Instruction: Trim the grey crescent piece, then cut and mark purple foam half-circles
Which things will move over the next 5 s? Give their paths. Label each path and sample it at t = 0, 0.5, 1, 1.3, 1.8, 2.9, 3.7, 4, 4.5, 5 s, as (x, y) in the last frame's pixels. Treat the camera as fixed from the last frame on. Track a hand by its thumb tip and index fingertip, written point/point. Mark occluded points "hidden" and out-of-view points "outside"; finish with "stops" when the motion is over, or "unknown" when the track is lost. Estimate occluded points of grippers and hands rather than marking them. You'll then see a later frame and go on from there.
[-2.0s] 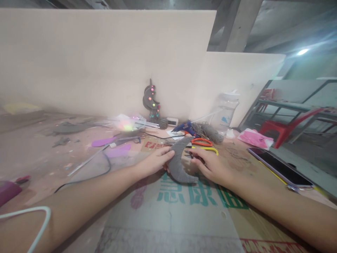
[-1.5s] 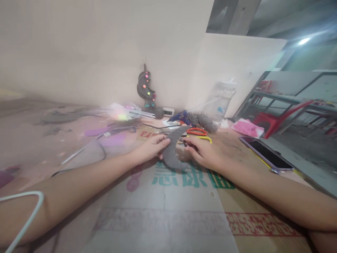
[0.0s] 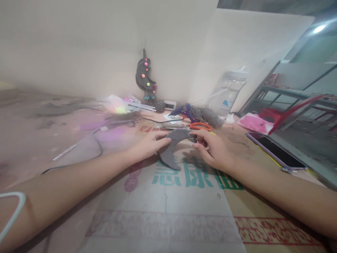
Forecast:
grey yarn-wrapped crescent: (170, 143) (170, 146) (179, 141) (175, 139) (174, 137) (172, 132) (172, 132) (172, 133) (172, 132) (166, 128)
small metal thread snips: (197, 140) (198, 141) (192, 166) (191, 167) (190, 133) (188, 139) (187, 146) (187, 146) (188, 147) (188, 144)
left hand: (173, 141)/(177, 143) (175, 140)/(176, 142) (176, 135)/(170, 148) (174, 138)/(168, 146) (173, 136)/(168, 142) (169, 133)/(168, 139) (169, 133)/(167, 140) (171, 134)/(168, 141) (170, 134)/(168, 140) (164, 129)/(162, 135)
right hand: (193, 144)/(189, 136) (189, 140)/(190, 142) (195, 150)/(191, 153) (189, 169)/(185, 153) (192, 138)/(188, 132) (191, 143)/(187, 136) (189, 147)/(185, 143) (189, 148)/(185, 144) (190, 148)/(185, 144) (191, 145)/(185, 141)

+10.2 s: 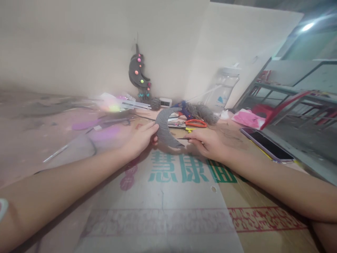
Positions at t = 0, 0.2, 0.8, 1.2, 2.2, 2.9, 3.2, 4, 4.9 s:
grey yarn-wrapped crescent: (163, 128) (163, 128) (166, 132) (167, 133) (167, 133) (166, 128) (167, 129) (168, 131) (169, 132)
small metal thread snips: (186, 138) (189, 138) (182, 140) (181, 141) (182, 140) (183, 142) (181, 143) (182, 144) (187, 133)
left hand: (159, 126)/(159, 133) (160, 127)/(158, 134) (162, 129)/(159, 136) (163, 130)/(161, 137) (164, 130)/(161, 137) (167, 132)/(165, 136) stops
right hand: (190, 140)/(183, 139) (192, 139)/(182, 135) (185, 142)/(176, 133) (184, 142)/(178, 139) (185, 142)/(177, 136) (184, 143)/(178, 138) (184, 144)/(179, 140) (183, 145)/(181, 143) (187, 137)/(185, 132)

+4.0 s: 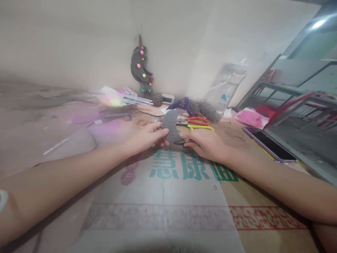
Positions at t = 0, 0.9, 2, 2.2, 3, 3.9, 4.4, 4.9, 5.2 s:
grey yarn-wrapped crescent: (170, 127) (171, 129) (173, 134) stops
small metal thread snips: (184, 141) (190, 130) (188, 137) stops
left hand: (170, 130)/(168, 136) (171, 128)/(168, 133) (173, 132)/(168, 138) (173, 132)/(169, 138) (173, 139)/(169, 144) stops
right hand: (185, 142)/(182, 140) (190, 134)/(187, 129) (187, 139)/(184, 135) (187, 139)/(184, 136) (187, 137)/(183, 131) stops

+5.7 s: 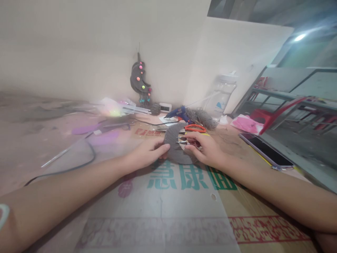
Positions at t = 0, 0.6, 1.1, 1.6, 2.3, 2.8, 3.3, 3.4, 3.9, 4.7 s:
left hand: (171, 146)/(166, 155) (170, 142)/(167, 146) (170, 145)/(169, 146) (171, 145)/(168, 147) (169, 139)/(164, 147) (169, 142)/(167, 147) (169, 143)/(167, 148) (169, 143)/(167, 148) (168, 142)/(165, 146) (168, 138)/(164, 144)

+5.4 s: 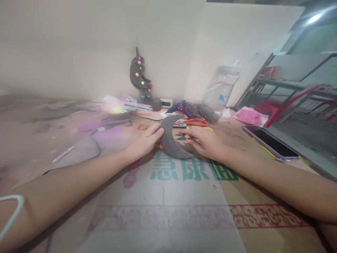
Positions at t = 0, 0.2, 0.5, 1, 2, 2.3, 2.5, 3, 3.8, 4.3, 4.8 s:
small metal thread snips: (184, 136) (183, 138) (182, 139) (181, 141) (182, 144) (181, 143) (181, 142) (180, 142) (186, 131) (185, 134) (195, 125)
left hand: (166, 130)/(163, 137) (166, 131)/(164, 137) (167, 131)/(165, 137) (169, 131)/(166, 137) (169, 132)/(163, 139) (167, 131)/(161, 139) (167, 131)/(162, 138) (167, 132)/(162, 139) (171, 133)/(167, 138) (169, 145)/(164, 134) (164, 137)/(167, 135)
right hand: (185, 140)/(179, 134) (185, 139)/(179, 135) (185, 140)/(180, 137) (185, 141)/(180, 139) (183, 147)/(179, 141) (183, 146)/(179, 140) (183, 145)/(178, 139) (182, 144)/(179, 140) (187, 135)/(183, 130) (186, 138)/(183, 133) (192, 130)/(191, 124)

